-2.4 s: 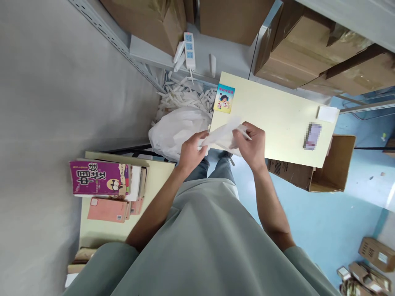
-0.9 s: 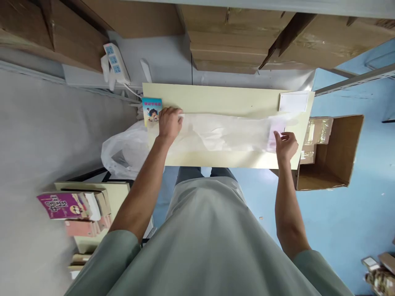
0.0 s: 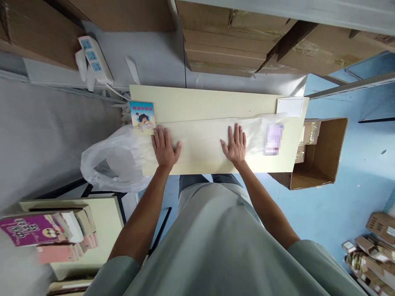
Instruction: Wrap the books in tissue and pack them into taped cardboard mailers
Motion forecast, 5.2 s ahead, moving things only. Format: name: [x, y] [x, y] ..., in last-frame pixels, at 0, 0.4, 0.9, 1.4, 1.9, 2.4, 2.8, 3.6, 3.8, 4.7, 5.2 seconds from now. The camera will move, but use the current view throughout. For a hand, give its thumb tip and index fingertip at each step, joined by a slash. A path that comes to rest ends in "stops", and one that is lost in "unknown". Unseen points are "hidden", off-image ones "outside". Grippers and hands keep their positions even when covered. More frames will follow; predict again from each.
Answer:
white tissue sheet: [202, 143] [197, 144] [186, 140] [173, 133] [199, 135] [255, 144] [255, 144] [242, 148] [246, 149] [228, 151] [213, 146]
small blue and yellow children's book: [143, 117] [143, 117] [143, 117] [143, 117] [144, 112] [211, 128] [243, 143] [241, 140] [242, 139] [240, 135] [238, 134]
left hand: [180, 142]/[166, 128] [181, 142]/[166, 127] [168, 142]/[147, 127] [163, 139]/[147, 125] [140, 112]/[134, 108] [210, 124]/[203, 123] [238, 139]/[234, 139] [235, 135]/[232, 135] [236, 135]/[233, 135] [244, 149]/[243, 147] [246, 147]/[242, 136]
right hand: [222, 141]/[230, 127] [222, 141]/[231, 127] [181, 148]/[188, 131] [171, 145]/[175, 129] [170, 144]/[173, 129] [223, 135]/[220, 129] [254, 149]/[248, 150] [263, 153]/[256, 156] [263, 154]/[257, 157] [244, 143]/[239, 140] [240, 119]/[240, 121]

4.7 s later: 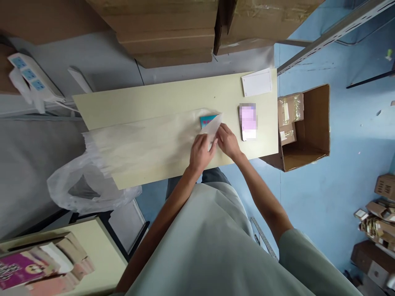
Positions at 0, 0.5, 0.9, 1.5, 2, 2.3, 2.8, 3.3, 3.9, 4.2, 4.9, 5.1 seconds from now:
white tissue sheet: [157, 146] [153, 144] [149, 146] [110, 149] [114, 143] [119, 139] [140, 142] [135, 152] [134, 153] [135, 154] [145, 162] [137, 170]
small blue and yellow children's book: [209, 126] [208, 125] [206, 122] [204, 127] [200, 133] [200, 133] [202, 131] [193, 132] [185, 130] [185, 131] [198, 133] [197, 135]
left hand: [215, 140]/[215, 138] [220, 137]/[214, 126] [229, 126]/[216, 122] [202, 140]/[205, 134] [198, 148]/[201, 154] [183, 142]/[186, 139] [194, 143]/[194, 130] [193, 143]/[189, 129] [180, 150]/[175, 131] [179, 149]/[176, 132] [197, 149]/[193, 134] [199, 150]/[198, 136]
right hand: [216, 134]/[211, 132] [207, 108]/[209, 111] [205, 111]/[207, 109] [203, 131]/[201, 121] [197, 119]/[196, 114] [195, 118]/[194, 107] [209, 135]/[214, 128] [195, 135]/[193, 133] [182, 145]/[180, 139] [189, 146]/[188, 141] [206, 136]/[207, 135] [207, 140]/[206, 137]

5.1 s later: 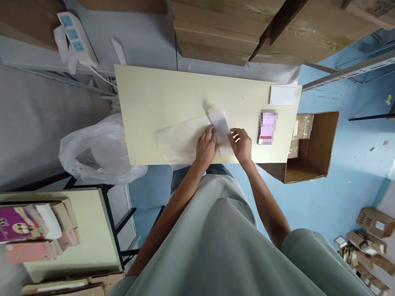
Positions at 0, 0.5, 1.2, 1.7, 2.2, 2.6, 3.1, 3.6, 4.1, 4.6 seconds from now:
white tissue sheet: [188, 140] [182, 135] [204, 131] [208, 127] [206, 136] [205, 136] [182, 127] [145, 98] [142, 94] [143, 112]
small blue and yellow children's book: [220, 128] [202, 131] [225, 129] [212, 128] [209, 134] [208, 133] [181, 127] [145, 99] [142, 94] [145, 109]
left hand: [217, 143]/[219, 130] [192, 150]/[192, 139] [216, 141]/[218, 127] [201, 148]/[198, 133] [202, 148]/[190, 137] [200, 144]/[197, 149] [184, 142]/[182, 133] [147, 117]/[145, 107] [150, 114]/[145, 102] [106, 190]/[117, 182]
right hand: [229, 134]/[229, 132] [196, 141]/[195, 141] [233, 130]/[234, 129] [215, 142]/[210, 139] [219, 138]/[220, 133] [218, 139]/[219, 139] [192, 139]/[192, 140] [159, 115]/[158, 116] [156, 111]/[156, 110] [144, 168]/[143, 163]

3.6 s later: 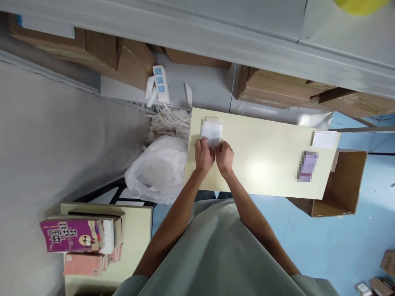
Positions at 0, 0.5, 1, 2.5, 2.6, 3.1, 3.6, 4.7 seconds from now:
brown cardboard mailer box: outside outside outside hidden outside outside outside [275, 199]
left hand: [209, 148]/[209, 140] [211, 145]/[209, 135] [180, 213]/[184, 205] unknown
right hand: [218, 147]/[217, 147] [216, 143]/[217, 143] [207, 194]/[205, 189] outside outside outside outside [319, 225]/[315, 212]

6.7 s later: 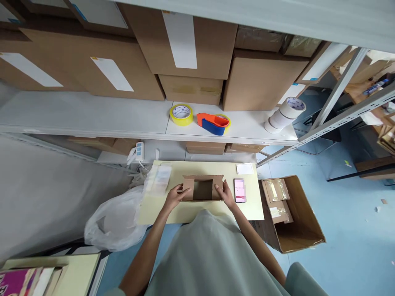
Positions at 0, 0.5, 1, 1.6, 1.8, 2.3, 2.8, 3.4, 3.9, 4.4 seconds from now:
orange and blue tape dispenser: [214, 124] [214, 124] [214, 124] [214, 124] [214, 124] [214, 124] [214, 124] [214, 124] [211, 122] [204, 155]
right hand: [216, 185]/[220, 177] [214, 199]/[223, 172] [216, 194]/[219, 177] [214, 188]/[210, 188] [204, 189]/[199, 190] [219, 189]/[215, 190] [218, 190]/[214, 191] [210, 169]/[209, 169] [209, 129]/[215, 122] [201, 164]/[207, 153]

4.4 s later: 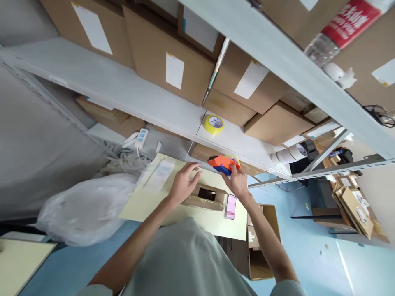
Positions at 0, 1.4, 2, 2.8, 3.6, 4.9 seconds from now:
brown cardboard mailer box: [206, 197] [206, 197] [200, 195] [202, 194] [207, 196] [197, 199]
orange and blue tape dispenser: [223, 164] [199, 202] [208, 205] [202, 191] [205, 193] [217, 199]
left hand: [200, 171]/[203, 166] [184, 194]/[184, 196] [180, 197]/[182, 201] [186, 190]/[186, 194] [197, 201]/[197, 182] [199, 195]/[195, 188]
right hand: [221, 172]/[228, 164] [203, 210]/[205, 197] [204, 206]/[216, 206] [199, 190]/[214, 194] [201, 191]/[215, 195] [214, 198]/[222, 199]

